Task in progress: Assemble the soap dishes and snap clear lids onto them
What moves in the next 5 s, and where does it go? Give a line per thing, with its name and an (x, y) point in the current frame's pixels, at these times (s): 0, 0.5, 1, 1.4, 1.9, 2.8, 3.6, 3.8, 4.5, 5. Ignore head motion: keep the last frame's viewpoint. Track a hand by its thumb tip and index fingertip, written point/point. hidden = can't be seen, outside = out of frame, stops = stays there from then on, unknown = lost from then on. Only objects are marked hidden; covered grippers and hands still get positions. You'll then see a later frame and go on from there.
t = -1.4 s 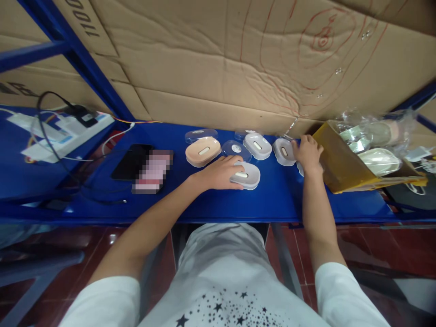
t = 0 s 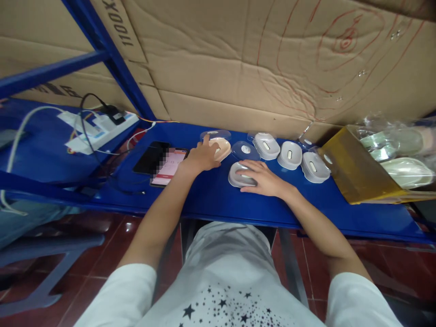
peach soap dish tray: (219, 150) (220, 165) (224, 148) (225, 136) (219, 135) stops
grey soap dish tray: (243, 174) (250, 174) (257, 162) (245, 148) (245, 157) (245, 154) (247, 154) (246, 154) (245, 153) (243, 146)
grey soap dish tray: (290, 155) (290, 155) (290, 155) (290, 155) (293, 152) (291, 134) (280, 136) stops
grey soap dish tray: (315, 167) (315, 167) (315, 167) (315, 167) (315, 167) (315, 167) (312, 164) (312, 166) (302, 163) (302, 163)
left hand: (220, 165)/(219, 149) (216, 179)/(221, 166) (217, 160)/(218, 152) (224, 141)/(221, 133) (244, 171)/(249, 156) (243, 165)/(249, 161) (243, 165)/(247, 163) (242, 165)/(246, 162) (242, 163)/(245, 163) (231, 149)/(234, 142)
right hand: (241, 190)/(235, 175) (253, 188)/(246, 173) (261, 171)/(257, 166) (250, 144)/(251, 135) (262, 152)/(262, 149) (279, 154)/(280, 140) (305, 173)/(306, 165) (304, 173)/(305, 164) (262, 154)/(260, 147) (278, 154)/(266, 146)

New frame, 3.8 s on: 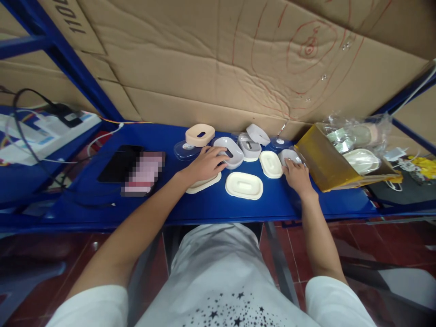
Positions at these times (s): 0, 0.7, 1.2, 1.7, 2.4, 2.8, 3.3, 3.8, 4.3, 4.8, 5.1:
peach soap dish tray: (200, 134) (200, 134) (200, 134) (200, 134) (200, 134) (200, 134) (200, 134) (200, 134) (218, 139) (248, 184) (221, 193)
grey soap dish tray: (228, 153) (228, 152) (224, 145) (225, 153) (207, 187) (204, 191) (201, 186) (200, 184) (196, 168) (190, 159) (190, 159)
grey soap dish tray: (290, 160) (280, 158) stops
cream soap dish base: (204, 183) (204, 183) (204, 183) (209, 191) hidden hidden hidden hidden hidden hidden hidden
cream soap dish base: (244, 185) (244, 185) (244, 185) (244, 185) (244, 185) (244, 185) (244, 185) (244, 185) (244, 185) (235, 195) hidden
clear lid with sticker: (186, 149) (186, 149) (186, 149) (186, 149) (186, 149) (186, 158) (195, 184) (199, 181) (194, 165) (189, 157) (189, 157)
left hand: (226, 164)/(230, 161) (225, 162)/(228, 162) (213, 148)/(216, 142) (204, 205)/(203, 178) (203, 201)/(201, 187) (198, 208)/(196, 188) (197, 202)/(182, 175) (197, 198)/(190, 175) (190, 181)/(184, 161) (232, 206)/(233, 200) (215, 208)/(219, 192)
right hand: (284, 167)/(285, 159) (244, 152)/(242, 145) (259, 151)/(248, 144) (228, 165)/(227, 159) (206, 168)/(193, 165) (197, 172)/(181, 156) (207, 191)/(194, 175) (201, 163)/(188, 155) (226, 149)/(219, 140) (254, 203)/(254, 192) (232, 211)/(224, 203)

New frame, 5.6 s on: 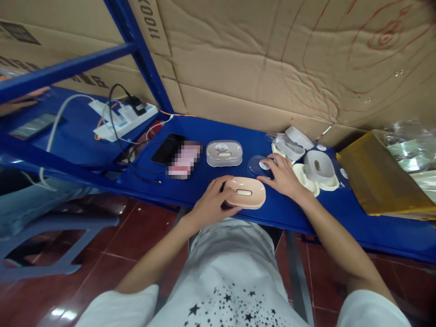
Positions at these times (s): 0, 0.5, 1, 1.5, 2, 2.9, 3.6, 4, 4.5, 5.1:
peach soap dish tray: (245, 193) (245, 195) (244, 195) (243, 194) (234, 176) stops
grey soap dish tray: (319, 166) (319, 166) (319, 166) (319, 166) (319, 166) (319, 166) (292, 189) (265, 202) (260, 208) (261, 207)
cream soap dish base: (307, 180) (307, 180) (307, 180) (307, 180) (273, 191) (273, 193) (261, 207) hidden hidden hidden
cream soap dish base: (330, 183) (330, 183) (330, 183) (330, 183) (330, 183) (330, 183) (330, 183) (330, 183) (323, 175) (286, 188)
clear lid with sticker: (261, 165) (245, 191) (247, 191) (245, 192) (238, 173) (232, 172) stops
left hand: (238, 207)/(239, 194) (239, 211)/(237, 179) (240, 210)/(243, 185) (238, 209)/(242, 185) (231, 193)/(233, 176) (244, 204)/(251, 194) (250, 220)/(254, 211) (252, 217)/(258, 199) (251, 223)/(254, 209) (251, 222)/(255, 203)
right hand: (258, 176)/(260, 162) (250, 210)/(245, 190) (250, 208)/(244, 188) (248, 211)/(240, 192) (283, 208)/(276, 194) (278, 171)/(276, 157) (285, 207)/(288, 194) (261, 229)/(254, 209) (314, 185)/(322, 181) (291, 208)/(291, 205)

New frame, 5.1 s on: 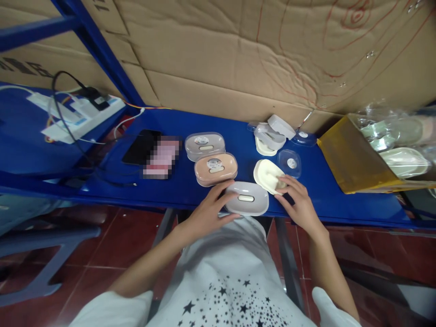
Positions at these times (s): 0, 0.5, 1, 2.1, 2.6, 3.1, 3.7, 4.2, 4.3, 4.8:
grey soap dish tray: (270, 137) (270, 137) (270, 137) (270, 137) (272, 138) (268, 184) (246, 194) stops
grey soap dish tray: (247, 198) (246, 199) (246, 200) (238, 165) (233, 163) stops
cream soap dish base: (265, 148) (265, 148) (265, 148) (265, 148) (265, 148) (265, 148) (265, 148) (295, 168) (301, 171) (301, 171)
cream soap dish base: (270, 176) (270, 178) (270, 178) (290, 180) (251, 199) (247, 198) hidden hidden hidden (254, 207)
clear lid with sticker: (254, 128) (254, 128) (254, 128) (254, 128) (254, 128) (254, 128) (254, 128) (254, 128) (254, 128) (265, 146)
clear lid with sticker: (290, 163) (298, 157) (247, 196) (239, 161) (234, 160) stops
left hand: (238, 213)/(241, 195) (238, 214)/(240, 200) (238, 216)/(241, 190) (234, 180)/(236, 159) (240, 212)/(247, 196) (242, 210)/(246, 178) (238, 212)/(239, 195) (240, 209)/(238, 194) stops
right hand: (277, 196)/(276, 193) (287, 163)/(301, 156) (259, 216)/(246, 201) (295, 200)/(292, 185) (274, 149)/(276, 140) (278, 212)/(271, 205) (259, 215)/(251, 208) (295, 163)/(289, 154) (285, 154)/(276, 145) (265, 152)/(261, 144)

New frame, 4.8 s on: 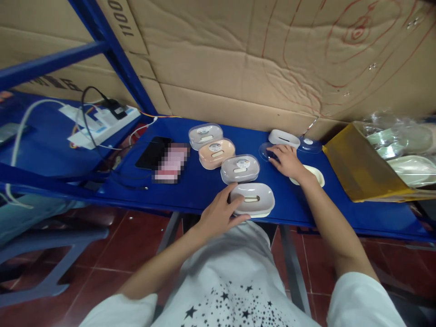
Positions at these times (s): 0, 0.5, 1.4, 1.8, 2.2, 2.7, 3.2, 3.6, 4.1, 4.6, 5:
grey soap dish tray: (251, 198) (253, 201) (252, 200) (247, 204) (245, 206) (242, 199) (245, 175) (243, 168) stops
grey soap dish tray: (284, 139) (284, 139) (284, 139) (284, 139) (284, 139) (284, 139) (284, 139) (290, 144) (268, 192) (263, 198) (264, 197)
cream soap dish base: (311, 176) (311, 176) (311, 176) (311, 176) (311, 176) (311, 176) (292, 183) (281, 191) hidden hidden hidden
clear lid with sticker: (270, 153) (270, 171) (267, 181) (245, 199) (245, 202) (243, 195) (246, 172) (244, 165) stops
clear lid with sticker: (309, 145) (309, 145) (309, 145) (309, 145) (309, 145) (309, 145) (309, 145) (309, 145) (309, 145) (309, 144) (298, 175)
left hand: (247, 216)/(244, 200) (249, 219)/(250, 206) (243, 218)/(243, 189) (243, 220)/(244, 187) (245, 221)/(244, 189) (242, 214)/(246, 193) (240, 187)/(238, 170) (264, 214)/(264, 203) (249, 207)/(255, 189) (249, 212)/(251, 199) (248, 211)/(251, 198)
right hand: (270, 159)/(266, 151) (272, 193)/(266, 173) (276, 191)/(269, 174) (249, 219)/(240, 197) (246, 225)/(234, 208) (251, 208)/(239, 195) (294, 197)/(293, 180) (287, 156)/(285, 149) (261, 216)/(255, 201) (300, 155)/(296, 143) (294, 186)/(296, 171)

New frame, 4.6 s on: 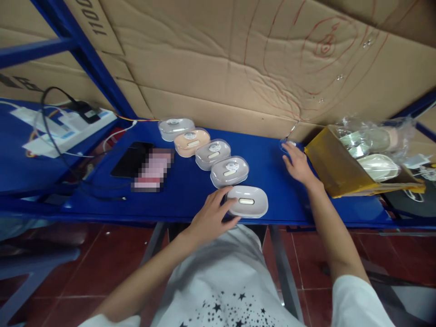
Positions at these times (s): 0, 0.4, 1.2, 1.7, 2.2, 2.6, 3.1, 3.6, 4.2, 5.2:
grey soap dish tray: (230, 172) (230, 172) (230, 172) (230, 172) (230, 172) (230, 172) (230, 172) (233, 173) (232, 173) (245, 175)
grey soap dish tray: (247, 202) (248, 202) (252, 203) (252, 202) (256, 201) (250, 203) (253, 202) (286, 163) (277, 183) (289, 166)
cream soap dish base: hidden hidden hidden hidden hidden hidden hidden (282, 169) (275, 193) (273, 189)
clear lid with sticker: (230, 168) (230, 168) (230, 168) (230, 168) (230, 168) (230, 168) (230, 168) (236, 169) (261, 150) (261, 150)
clear lid with sticker: (291, 146) (283, 176) (253, 199) (251, 199) (256, 198) (251, 199) (254, 199) (295, 158) (306, 155) (306, 155)
left hand: (238, 216)/(239, 202) (236, 215)/(239, 201) (238, 219)/(242, 192) (247, 220)/(249, 191) (248, 217)/(256, 197) (239, 219)/(247, 203) (240, 219)/(245, 201) (230, 186)/(232, 173) (262, 197)/(270, 184) (252, 171)/(255, 161)
right hand: (283, 157)/(280, 146) (280, 187)/(281, 172) (257, 218)/(249, 199) (259, 217)/(252, 197) (264, 219)/(261, 194) (258, 222)/(254, 200) (260, 217)/(258, 197) (298, 159)/(295, 158) (284, 181)/(284, 171) (286, 178)/(281, 170)

